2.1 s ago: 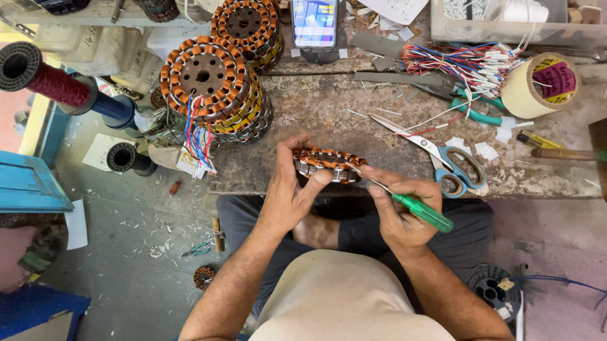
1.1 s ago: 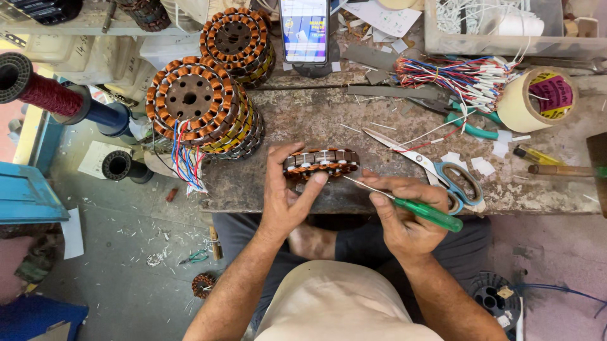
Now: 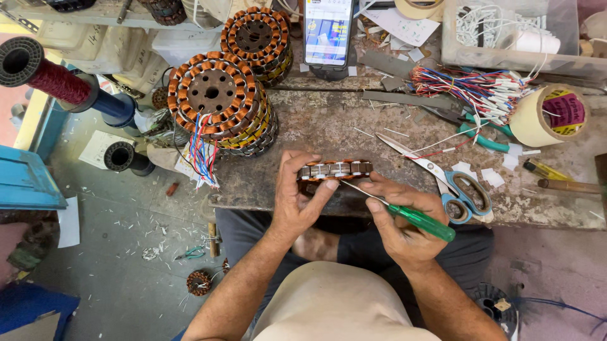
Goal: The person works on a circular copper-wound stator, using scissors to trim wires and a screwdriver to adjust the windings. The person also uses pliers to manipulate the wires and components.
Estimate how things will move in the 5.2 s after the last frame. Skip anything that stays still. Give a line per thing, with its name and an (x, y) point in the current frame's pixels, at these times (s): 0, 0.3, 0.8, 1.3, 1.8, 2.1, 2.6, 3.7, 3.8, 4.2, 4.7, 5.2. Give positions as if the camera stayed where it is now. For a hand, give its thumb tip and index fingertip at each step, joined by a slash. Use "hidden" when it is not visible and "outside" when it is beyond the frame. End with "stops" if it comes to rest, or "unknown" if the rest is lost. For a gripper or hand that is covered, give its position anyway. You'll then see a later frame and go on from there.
copper-wound stator ring: (334, 172) (336, 177) (332, 186) (329, 187) (329, 186) (328, 184) (324, 179) (322, 177) stops
green-handled screwdriver: (397, 209) (405, 203) (401, 191) (400, 200) (397, 200) (395, 197) (391, 179) (378, 179) (379, 179) (373, 179) (371, 179) (371, 173)
left hand: (334, 182)/(315, 157) (337, 191)/(323, 165) (339, 201)/(320, 178) (336, 201)/(318, 178) (335, 200)/(317, 177) (334, 197)/(316, 175) (322, 182)/(310, 161) (319, 177)/(306, 156) stops
right hand: (373, 201)/(393, 196) (380, 198)/(402, 190) (376, 197)/(399, 180) (374, 200)/(396, 187) (371, 200)/(395, 187) (370, 198)/(395, 184) (369, 180)/(392, 170) (354, 174)/(377, 167) (355, 175)/(378, 168) (350, 179)/(375, 167) (348, 178)/(371, 167) (352, 173)/(371, 162)

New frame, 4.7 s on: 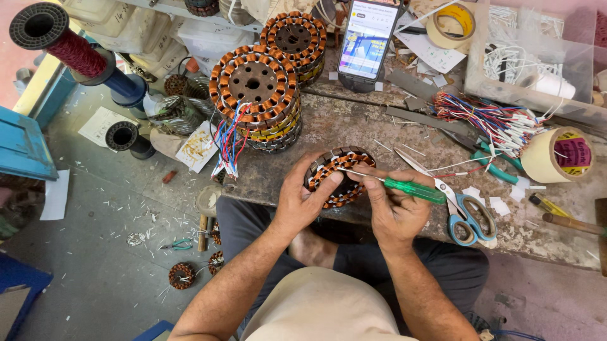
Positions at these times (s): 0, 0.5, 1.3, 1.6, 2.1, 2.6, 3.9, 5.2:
right hand: (370, 180)/(395, 172) (373, 176)/(393, 168) (372, 175)/(390, 168) (377, 176)/(391, 166) (383, 175)/(404, 166) (381, 180)/(404, 172) (372, 182)/(389, 173) (368, 170)/(384, 162)

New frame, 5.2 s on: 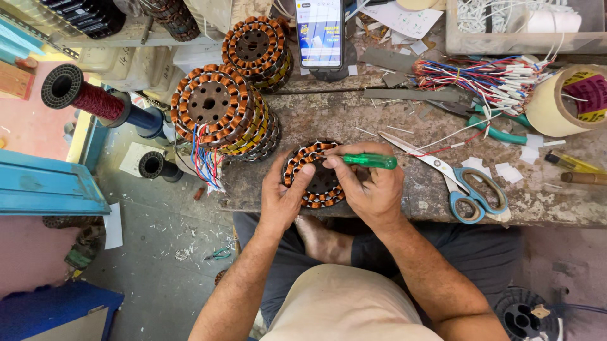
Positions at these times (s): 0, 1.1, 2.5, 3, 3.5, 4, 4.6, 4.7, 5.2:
copper-wound stator ring: (317, 174) (320, 174) (319, 174) (312, 177) (310, 180) (314, 183) (334, 217) (341, 221) (346, 223)
green-handled screwdriver: (356, 159) (361, 143) (371, 168) (328, 179) (318, 190) (329, 200) (394, 194) (388, 199) (399, 221)
left hand: (309, 169)/(302, 152) (313, 172)/(304, 152) (315, 174)/(307, 155) (316, 179)/(307, 156) (318, 190)/(307, 166) (324, 198)/(309, 171) (341, 235)/(328, 214) (345, 244)/(335, 222) (345, 236)/(342, 230)
right hand: (334, 160)/(347, 149) (344, 151)/(361, 132) (361, 161)/(377, 153) (322, 169)/(325, 145) (323, 182)/(326, 156) (329, 186)/(333, 162) (399, 202)/(408, 181) (392, 211)/(405, 187) (397, 236)/(415, 204)

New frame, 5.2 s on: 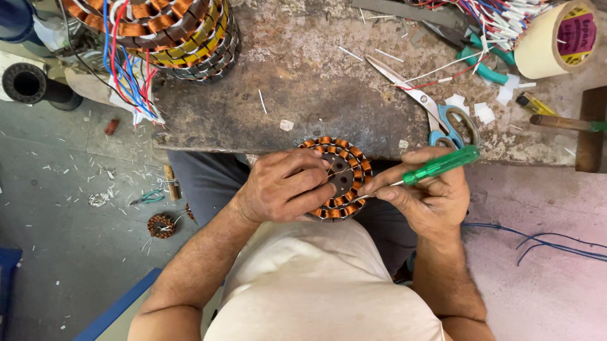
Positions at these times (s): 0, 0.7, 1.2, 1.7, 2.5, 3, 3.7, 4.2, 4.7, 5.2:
copper-wound stator ring: (332, 178) (329, 178) (332, 182) (330, 139) (312, 117) (311, 118) (322, 114) stops
green-handled screwdriver: (413, 177) (405, 190) (412, 189) (409, 88) (396, 108) stops
teal-handled long-nose pliers: (464, 47) (464, 47) (464, 47) (464, 47) (479, 49) outside (398, 134) (396, 134) (388, 146) (388, 148)
left hand: (329, 192)/(329, 186) (327, 194)/(328, 191) (327, 199)/(331, 194) (340, 151)/(333, 111) (321, 108)/(302, 80) (322, 109)/(306, 82) (335, 114)/(318, 86) stops
right hand: (385, 190)/(409, 155) (385, 199)/(401, 176) (385, 202)/(401, 177) (394, 110)/(405, 83) (492, 77)/(515, 63) outside/(582, 128) (390, 166)/(409, 141) (388, 163)/(406, 139) (383, 171)/(393, 167) (386, 174)/(386, 177)

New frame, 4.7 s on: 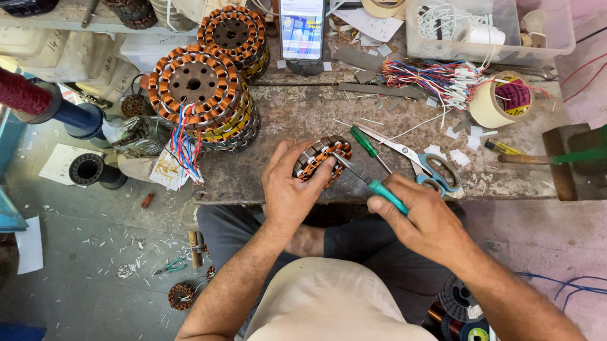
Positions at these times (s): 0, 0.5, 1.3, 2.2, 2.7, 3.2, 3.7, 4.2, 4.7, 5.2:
copper-wound stator ring: (321, 162) (320, 163) (317, 166) (313, 166) stops
green-handled screwdriver: (374, 153) (374, 153) (374, 153) (374, 153) (369, 154) (397, 141) (365, 150) (359, 151) (361, 156) (354, 178)
teal-handled long-nose pliers: (373, 185) (372, 186) (377, 173) (423, 154) stops
left hand: (330, 161)/(314, 144) (328, 163)/(315, 143) (326, 161)/(314, 143) (318, 163)/(309, 139) (316, 158)/(303, 140) (308, 155)/(303, 141) stops
right hand: (371, 204)/(381, 203) (373, 206)/(376, 211) (376, 198)/(395, 184) (411, 169)/(435, 160) (371, 174)/(376, 153) (371, 157)/(378, 136) (340, 154)/(350, 144) (333, 153)/(350, 144) (335, 158)/(350, 147) (326, 168)/(343, 166)

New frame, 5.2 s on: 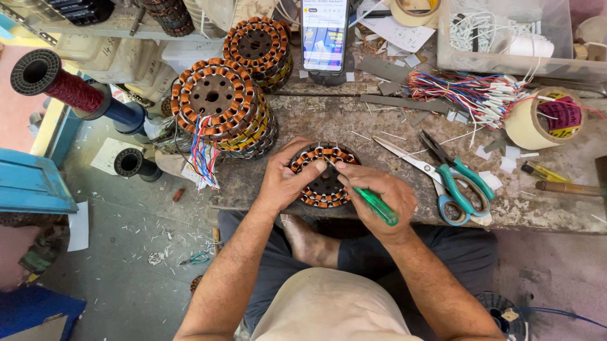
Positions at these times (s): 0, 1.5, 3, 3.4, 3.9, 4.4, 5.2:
green-handled screwdriver: (363, 193) (370, 182) (366, 184) (366, 182) (362, 195) (364, 221) (364, 178)
right hand: (340, 180)/(356, 178) (348, 174)/(367, 169) (345, 176)/(364, 172) (344, 176)/(363, 170) (342, 182)/(350, 182) (337, 199)/(344, 198) (342, 173)/(361, 167)

